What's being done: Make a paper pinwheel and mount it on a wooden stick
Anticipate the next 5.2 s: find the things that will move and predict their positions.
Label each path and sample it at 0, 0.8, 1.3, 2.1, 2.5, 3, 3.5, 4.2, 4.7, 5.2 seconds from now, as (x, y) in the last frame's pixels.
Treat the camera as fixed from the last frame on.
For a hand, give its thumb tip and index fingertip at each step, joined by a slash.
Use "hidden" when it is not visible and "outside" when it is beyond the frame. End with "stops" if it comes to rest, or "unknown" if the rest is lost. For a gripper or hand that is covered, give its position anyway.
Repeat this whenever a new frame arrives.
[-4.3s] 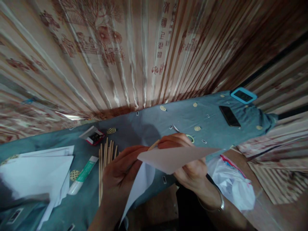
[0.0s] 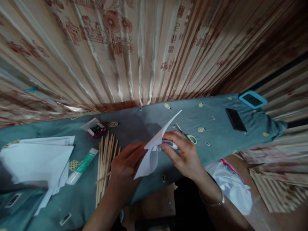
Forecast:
white paper pinwheel on a wooden stick: (154, 148) (136, 126) (132, 123) (142, 119) (155, 129) (154, 128) (151, 128) (157, 130) (154, 127) (150, 127)
left hand: (145, 154)/(152, 151) (136, 143)/(132, 140) (137, 141)/(132, 137) (147, 153)/(144, 147) (154, 159)/(152, 154) (154, 159)/(151, 154) (153, 157)/(151, 152) (156, 160)/(154, 156) (152, 158)/(151, 152) (154, 157)/(150, 151)
right hand: (162, 146)/(158, 140) (155, 146)/(151, 144) (129, 177)/(133, 183) (166, 141)/(163, 145) (172, 134)/(167, 129) (168, 141)/(165, 138) (164, 147)/(158, 148) (183, 126)/(178, 123) (178, 132)/(174, 132) (171, 141)/(167, 142)

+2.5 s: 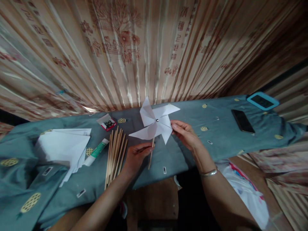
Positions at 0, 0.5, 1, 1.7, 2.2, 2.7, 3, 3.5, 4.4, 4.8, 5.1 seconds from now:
right hand: (171, 125)/(168, 123) (167, 131)/(165, 131) (163, 136)/(159, 138) (181, 119)/(177, 118) (176, 124)/(173, 126) (169, 131)/(166, 134) (170, 130)/(167, 138) (166, 135)/(162, 140) (168, 132)/(166, 139) (161, 139)/(157, 145) (174, 131)/(170, 138)

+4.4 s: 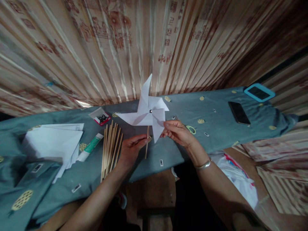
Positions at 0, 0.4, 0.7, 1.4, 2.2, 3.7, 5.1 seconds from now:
right hand: (164, 124)/(162, 132) (157, 131)/(153, 139) (170, 123)/(166, 130) (171, 114)/(168, 114) (167, 121)/(166, 122) (176, 114)/(170, 114) (165, 125)/(162, 127)

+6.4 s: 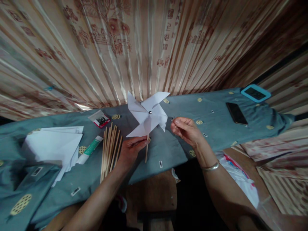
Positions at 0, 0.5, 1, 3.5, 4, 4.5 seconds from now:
white paper pinwheel on a wooden stick: (150, 114) (157, 119) (156, 118) hidden (208, 101) (206, 103)
right hand: (176, 120)/(174, 124) (172, 119)/(170, 118) (167, 124)/(166, 126) unknown

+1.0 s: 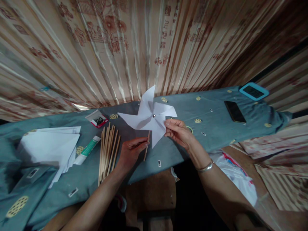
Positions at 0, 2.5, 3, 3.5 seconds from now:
white paper pinwheel on a wooden stick: (154, 117) hidden (207, 100) (204, 102)

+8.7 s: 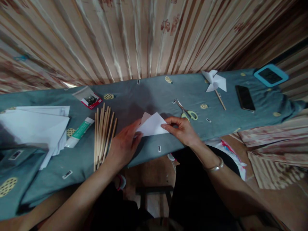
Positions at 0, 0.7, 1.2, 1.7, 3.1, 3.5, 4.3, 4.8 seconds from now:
square sheet of white paper: (152, 126) (146, 127) stops
left hand: (143, 137)/(145, 125) (155, 158)/(155, 139) (155, 160)/(154, 140) (155, 162)/(155, 140) stops
right hand: (161, 126)/(161, 128) (156, 122)/(155, 122) (155, 122)/(154, 120) (154, 122)/(152, 119) (167, 124)/(169, 124) (167, 126)/(168, 127) stops

